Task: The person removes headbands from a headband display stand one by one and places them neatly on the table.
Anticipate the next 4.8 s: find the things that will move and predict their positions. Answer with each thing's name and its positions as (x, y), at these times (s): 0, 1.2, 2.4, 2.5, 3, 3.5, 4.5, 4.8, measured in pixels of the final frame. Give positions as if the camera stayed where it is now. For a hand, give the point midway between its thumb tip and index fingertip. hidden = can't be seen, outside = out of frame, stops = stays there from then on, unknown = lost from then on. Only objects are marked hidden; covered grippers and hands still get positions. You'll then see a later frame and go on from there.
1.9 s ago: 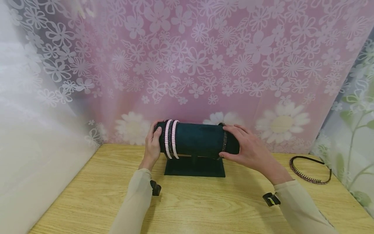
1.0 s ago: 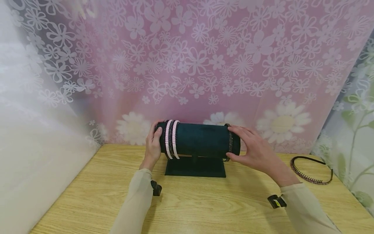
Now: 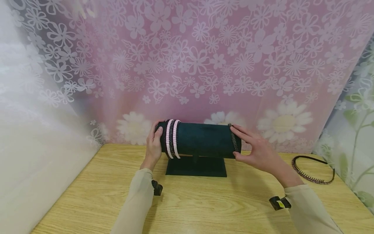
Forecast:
black toothed headband: (234, 141) (235, 139) (243, 138) (245, 139) (254, 143) (260, 149) (270, 162) (270, 163)
right hand: (235, 141) (242, 147) (251, 149) (253, 150) (262, 154) (268, 160) (277, 172) (277, 173)

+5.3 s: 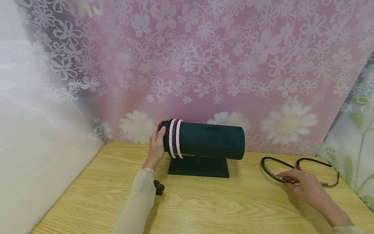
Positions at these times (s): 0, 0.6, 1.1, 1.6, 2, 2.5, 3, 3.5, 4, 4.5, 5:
dark green velvet headband stand: (200, 145) (200, 145) (200, 145) (200, 145) (200, 145) (200, 145) (200, 144) (200, 145) (199, 144) (197, 142) (192, 141)
left hand: (170, 123) (170, 123) (170, 122) (170, 123) (170, 122) (170, 122) (170, 122) (170, 122) (170, 122) (169, 122) (162, 120)
right hand: (283, 181) (283, 182) (282, 182) (280, 177) (279, 163) (271, 151) (259, 142) (237, 133) (220, 131) (210, 129) (199, 128)

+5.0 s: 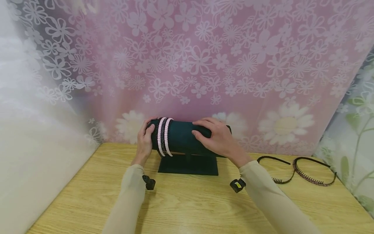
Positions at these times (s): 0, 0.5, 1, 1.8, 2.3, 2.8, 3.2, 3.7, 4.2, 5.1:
pink toothed headband: (167, 136) (167, 136) (167, 136) (167, 137) (172, 137) (173, 137) (173, 137) (175, 138) (180, 137) (185, 139)
right hand: (197, 129) (184, 125) (175, 123) (170, 127) (173, 130) (174, 131) (174, 131) (178, 132) (181, 132) (186, 133)

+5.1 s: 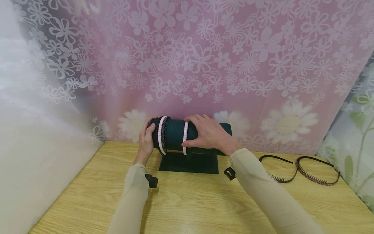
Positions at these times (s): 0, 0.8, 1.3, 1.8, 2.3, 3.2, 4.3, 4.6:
pink toothed headband: (185, 136) (192, 137) (196, 138) (199, 138) (203, 138) (212, 139) (222, 139) (223, 139)
right hand: (188, 132) (194, 133) (197, 133) (201, 134) (206, 134) (214, 135) (223, 137) (225, 137)

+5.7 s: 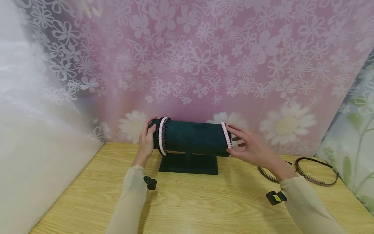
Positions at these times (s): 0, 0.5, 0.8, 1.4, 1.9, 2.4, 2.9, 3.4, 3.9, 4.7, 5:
pink toothed headband: (227, 137) (226, 138) (227, 138) (226, 137) (235, 137) (242, 142) (242, 149) (242, 154) (240, 157) (236, 166) (235, 168)
right hand: (230, 139) (231, 144) (232, 145) (233, 147) (243, 147) (250, 152) (251, 158) (251, 162) (247, 167) (239, 178) (237, 178)

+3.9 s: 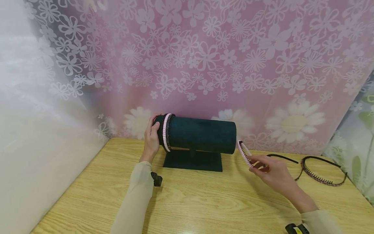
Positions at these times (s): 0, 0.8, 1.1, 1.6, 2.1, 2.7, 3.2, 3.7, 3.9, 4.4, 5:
pink toothed headband: (245, 154) (241, 164) (240, 165) (242, 164) stops
right hand: (252, 165) (244, 175) (242, 176) (241, 175) (242, 174) (251, 158) (251, 145) (243, 136) (238, 133) (226, 130) (213, 127)

